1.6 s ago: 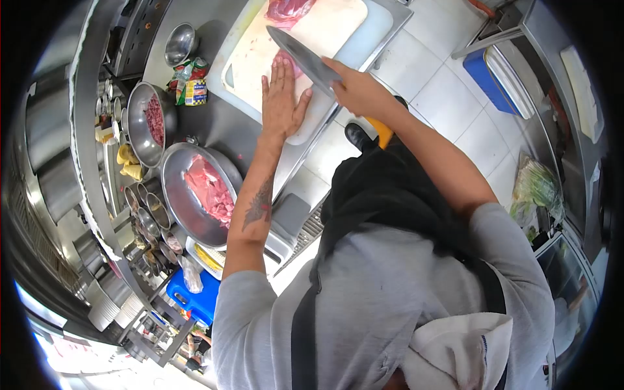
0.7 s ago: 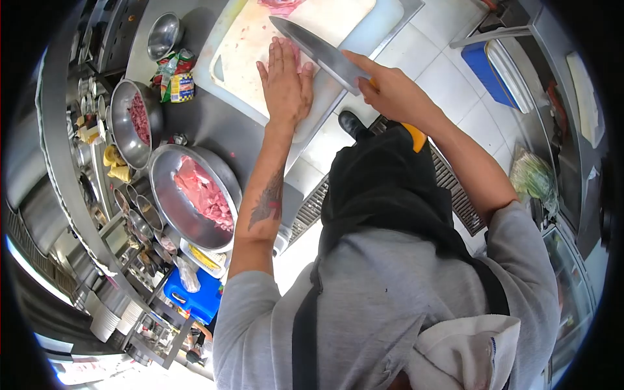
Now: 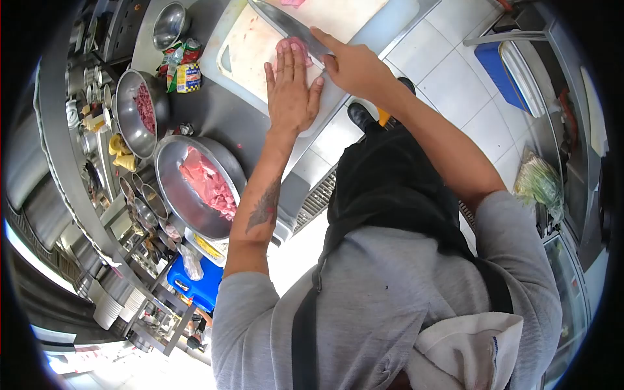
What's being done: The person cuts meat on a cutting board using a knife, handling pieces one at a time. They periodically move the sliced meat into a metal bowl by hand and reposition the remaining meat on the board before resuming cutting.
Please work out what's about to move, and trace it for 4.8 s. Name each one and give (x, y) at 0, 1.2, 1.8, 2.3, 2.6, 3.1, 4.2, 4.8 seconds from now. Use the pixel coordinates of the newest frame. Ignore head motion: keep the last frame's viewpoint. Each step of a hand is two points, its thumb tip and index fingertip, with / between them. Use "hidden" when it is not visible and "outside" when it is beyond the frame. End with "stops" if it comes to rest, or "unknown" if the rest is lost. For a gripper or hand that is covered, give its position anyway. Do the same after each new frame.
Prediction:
large knife with yellow handle: (314, 45) (365, 91) (331, 64) (341, 99) (331, 95) (338, 89) (279, 53) (309, 25)
small piece of raw meat: (294, 55) (300, 78) (303, 62) (279, 130) (245, 169) (219, 200) (207, 187) (237, 188)
left hand: (321, 74)/(293, 43) (337, 89)/(305, 45) (338, 89)/(303, 44) (309, 63)/(285, 48) (285, 73)/(274, 63) (265, 92)/(259, 88) (280, 83)/(269, 84) (304, 80)/(286, 71)
right hand: (326, 56)/(316, 27) (388, 111)/(377, 75) (343, 76)/(336, 44) (369, 122)/(351, 86) (371, 115)/(336, 86) (370, 113)/(356, 79) (298, 61)/(292, 43) (328, 37)/(303, 19)

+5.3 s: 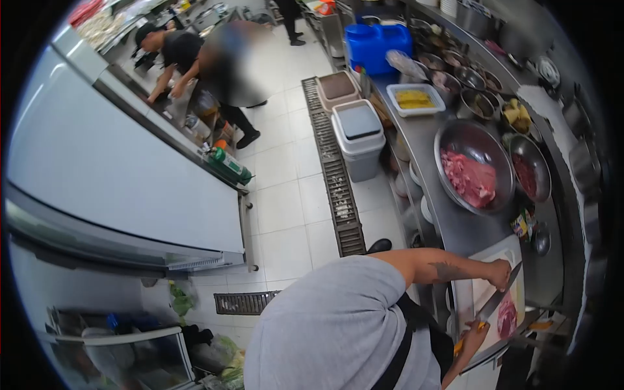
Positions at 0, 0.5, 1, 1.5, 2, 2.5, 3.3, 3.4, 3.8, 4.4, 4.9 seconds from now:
large knife with yellow handle: (489, 308) (506, 325) (477, 314) (468, 312) (483, 301) (473, 299) (476, 299) (484, 303) (479, 307) (476, 317) (455, 357)
small piece of raw meat: (512, 285) (512, 285) (506, 278) (504, 274) (501, 271) (498, 269) (492, 270) (493, 269) (488, 271) (506, 265) (484, 295)
left hand: (499, 289)/(500, 281) (491, 266)/(492, 262) (489, 280)/(493, 278) (489, 276)/(493, 273) (490, 274)/(494, 271) (489, 273)/(493, 271) (486, 273)/(490, 271) (487, 270)/(491, 269) (486, 272)/(489, 271) (500, 267)/(502, 265) (495, 280)/(497, 274)
right hand: (476, 317)/(479, 317) (494, 326)/(502, 323) (466, 329)/(468, 330) (457, 324)/(462, 324) (475, 314)/(477, 316) (464, 311)/(469, 312) (471, 310)/(471, 311) (476, 313)/(473, 316) (474, 322)/(477, 322) (469, 326)/(468, 324) (447, 360)/(444, 358)

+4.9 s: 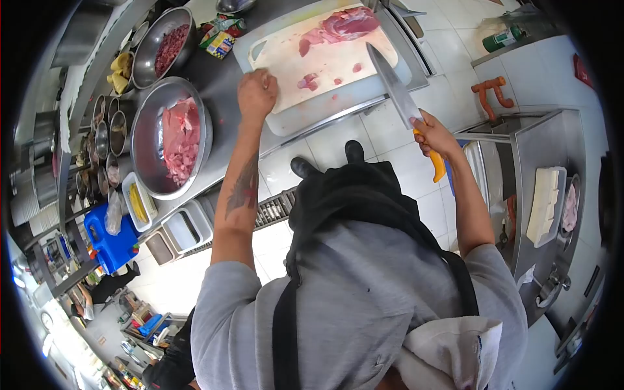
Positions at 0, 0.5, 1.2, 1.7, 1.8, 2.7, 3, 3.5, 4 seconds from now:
large knife with yellow handle: (404, 103) (298, 118) (387, 105) (380, 105) (362, 99) (310, 71) (350, 95) (333, 79) (303, 78)
small piece of raw meat: (308, 82) (259, 94) hidden hidden hidden hidden hidden hidden hidden
thin slice of raw meat: (309, 41) (309, 41) (314, 37) (302, 71) (300, 73) (305, 76) (291, 77) (296, 78) (295, 80)
left hand: (283, 76)/(276, 71) (266, 87)/(258, 77) (304, 44)/(296, 36) (300, 78)/(290, 74) (295, 80)/(284, 76) (300, 73)/(298, 67) (293, 73)/(285, 68) (292, 81)/(289, 70) (289, 76)/(287, 71)
right hand: (409, 118)/(407, 118) (309, 131)/(314, 131) (396, 123)/(402, 111) (393, 126)/(398, 124) (378, 119)/(383, 113) (330, 81)/(327, 70) (369, 107)/(370, 98) (349, 86)/(354, 80) (324, 88)/(320, 76)

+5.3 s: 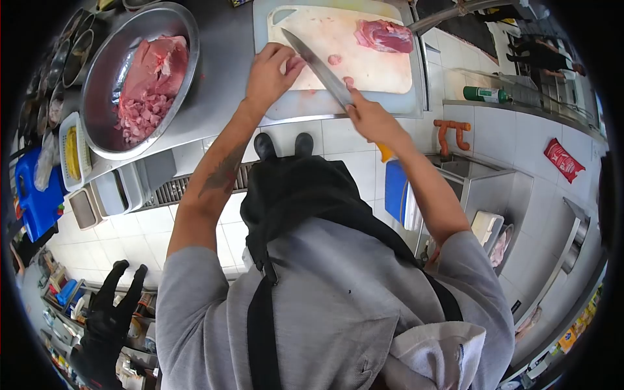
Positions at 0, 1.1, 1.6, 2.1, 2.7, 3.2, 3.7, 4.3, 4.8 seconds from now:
large knife with yellow handle: (335, 88) (311, 77) (326, 92) (334, 60) (364, 122) (229, 118) (371, 106) (381, 129) (402, 121)
large chunk of raw meat: (385, 36) (385, 36) (385, 36) (385, 36) (385, 36) (385, 36) (385, 36) (395, 34) (344, 38)
thin slice of raw meat: (293, 64) (289, 73) (287, 75) (289, 44) (352, 80) (101, 85) hidden hidden hidden
left hand: (298, 61)/(295, 56) (292, 69)/(291, 64) (290, 71)/(289, 68) (284, 19)/(300, 16) (357, 75)/(350, 65) (124, 59)/(122, 60) (164, 30)/(164, 28) (389, 43)/(396, 19) (325, 39)/(351, 36)
right hand: (353, 101)/(353, 93) (329, 88)/(332, 81) (338, 103)/(342, 94) (348, 67)/(343, 70) (363, 142)/(362, 136) (267, 145)/(277, 126) (379, 137)/(380, 120) (385, 156)/(387, 135) (405, 147)/(402, 140)

